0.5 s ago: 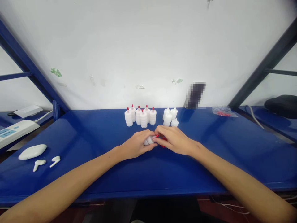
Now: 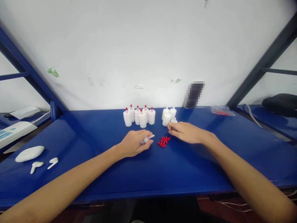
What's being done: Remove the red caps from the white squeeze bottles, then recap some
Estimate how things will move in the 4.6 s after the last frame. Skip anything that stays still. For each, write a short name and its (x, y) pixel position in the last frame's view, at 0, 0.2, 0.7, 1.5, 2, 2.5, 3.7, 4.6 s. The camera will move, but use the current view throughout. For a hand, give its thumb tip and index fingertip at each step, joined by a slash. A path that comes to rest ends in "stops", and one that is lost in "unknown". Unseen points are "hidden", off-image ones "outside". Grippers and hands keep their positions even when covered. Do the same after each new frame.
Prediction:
white plastic nozzle top: (147, 139) (147, 139) (148, 139) (174, 117) (173, 120) stops
white plastic nozzle top: hidden hidden hidden (147, 136) (146, 141) (148, 138) (145, 134) (176, 114)
left hand: (152, 142)/(152, 137) (152, 142)/(152, 139) (153, 143)/(154, 138) (149, 135)/(152, 138) (153, 143)/(150, 144) (147, 140)/(152, 139) (150, 137)/(152, 130) (152, 138)/(151, 140)
right hand: (170, 131)/(173, 134) (171, 137)/(171, 137) (172, 138)/(172, 140) (179, 117)/(181, 121) (153, 142)/(154, 142) (162, 127)/(170, 135) (168, 130)/(170, 137) (181, 112)/(182, 116)

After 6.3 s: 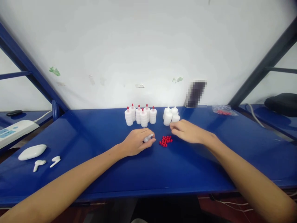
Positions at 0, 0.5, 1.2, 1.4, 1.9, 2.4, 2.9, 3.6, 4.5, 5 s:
white plastic nozzle top: (147, 139) (147, 137) (149, 136) (149, 136) (149, 136) (150, 136) (152, 137) (176, 113) hidden hidden
white plastic nozzle top: (143, 115) (143, 115) (143, 115) (143, 115) (143, 115) (143, 115) (143, 115) (143, 115) (144, 121) (147, 126)
small red cap: (142, 110) (142, 110) (142, 110) (142, 110) (142, 110) (142, 110) (142, 110) (142, 110) (143, 116) (149, 121)
left hand: (155, 140)/(154, 140) (152, 139)/(155, 136) (153, 139)/(155, 133) (153, 139)/(155, 133) (154, 140)/(156, 133) (154, 140)/(156, 134) (158, 145)/(158, 128) (144, 121)/(142, 112) (145, 126)/(143, 121) (148, 129)/(151, 125)
right hand: (172, 130)/(177, 135) (175, 138)/(177, 139) (176, 140)/(176, 141) (178, 138)/(176, 139) (177, 139)/(173, 140) (176, 140)/(174, 139) (156, 135)/(157, 139) (179, 112)/(180, 115) (172, 120)/(178, 129) (172, 128)/(167, 128)

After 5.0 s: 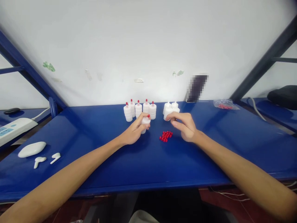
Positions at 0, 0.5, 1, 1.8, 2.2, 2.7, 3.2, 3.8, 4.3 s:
white plastic nozzle top: (146, 121) (153, 132) (151, 131) (152, 133) (152, 133) (152, 133) (152, 133) (152, 133) (158, 126)
small red cap: (148, 116) (158, 129) (165, 130) (174, 130) (173, 128) (172, 131) hidden hidden hidden
left hand: (147, 124)/(151, 120) (157, 137)/(159, 131) (154, 135)/(156, 130) (155, 137)/(157, 132) (155, 138)/(157, 132) (155, 138)/(158, 132) (155, 138)/(158, 132) (155, 138)/(158, 132) (156, 135)/(157, 122)
right hand: (173, 123)/(167, 122) (157, 132)/(159, 132) (166, 124)/(173, 127) (175, 133)/(175, 133) (174, 130)/(175, 131) (176, 132)/(172, 132) (173, 136)/(166, 134) (172, 135)/(168, 131) (163, 125)/(166, 129)

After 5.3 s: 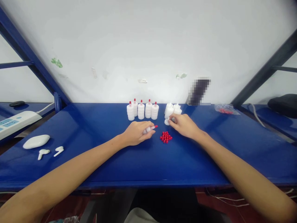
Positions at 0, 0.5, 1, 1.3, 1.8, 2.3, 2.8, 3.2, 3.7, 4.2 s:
white plastic nozzle top: (148, 129) (151, 131) (151, 131) (151, 131) (152, 132) (152, 132) (153, 126) (170, 112) (168, 117) hidden
white plastic nozzle top: hidden hidden hidden hidden hidden hidden hidden (144, 126) (150, 125) (151, 129)
small red cap: (156, 126) (158, 128) (166, 127) (170, 127) (171, 131) hidden hidden hidden hidden hidden
small red cap: hidden hidden hidden hidden hidden hidden hidden (149, 123) (156, 122) hidden
left hand: (154, 132)/(154, 129) (157, 136)/(156, 129) (155, 133)/(157, 129) (156, 134)/(157, 130) (156, 135)/(156, 131) (158, 136)/(158, 128) (157, 133)/(154, 123) (152, 125)/(150, 127) (154, 129)/(157, 121) (153, 131)/(156, 128)
right hand: (170, 121)/(169, 121) (156, 132)/(158, 133) (169, 125)/(174, 131) (170, 129)/(174, 132) (174, 134)/(172, 134) (166, 128)/(165, 127) (160, 133)/(160, 131) (173, 114)/(175, 117) (169, 116)/(169, 116) (164, 119)/(172, 128)

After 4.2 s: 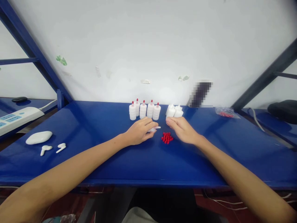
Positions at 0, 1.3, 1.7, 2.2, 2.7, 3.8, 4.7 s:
white plastic nozzle top: (153, 129) (158, 127) (171, 118) (171, 119) (171, 119) (171, 119) hidden
right hand: (166, 120)/(173, 129) (164, 127)/(164, 131) (176, 117)/(177, 120) (174, 116)/(174, 120) (163, 128)/(169, 135) (173, 131)/(178, 137) (168, 129)/(178, 132)

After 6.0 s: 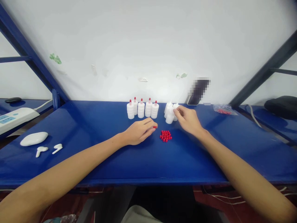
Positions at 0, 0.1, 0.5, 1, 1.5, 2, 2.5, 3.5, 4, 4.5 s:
white plastic nozzle top: hidden hidden hidden (151, 127) (153, 131) (150, 130) (150, 131) (156, 132) (154, 129) (151, 123)
left hand: (154, 130)/(157, 129) (154, 130)/(157, 129) (154, 130)/(159, 127) (155, 131)/(157, 126) (154, 135)/(156, 134) (155, 132)/(155, 130) (155, 134)/(155, 132) (159, 141)/(160, 129) (158, 137)/(158, 124) (155, 130)/(155, 115)
right hand: (174, 110)/(177, 116) (175, 110)/(178, 117) (172, 112)/(175, 118) (162, 125)/(167, 127) (158, 130)/(164, 136) (174, 130)/(178, 132) (176, 136)/(176, 138) (162, 129)/(163, 131) (160, 128)/(159, 126) (159, 133)/(153, 126)

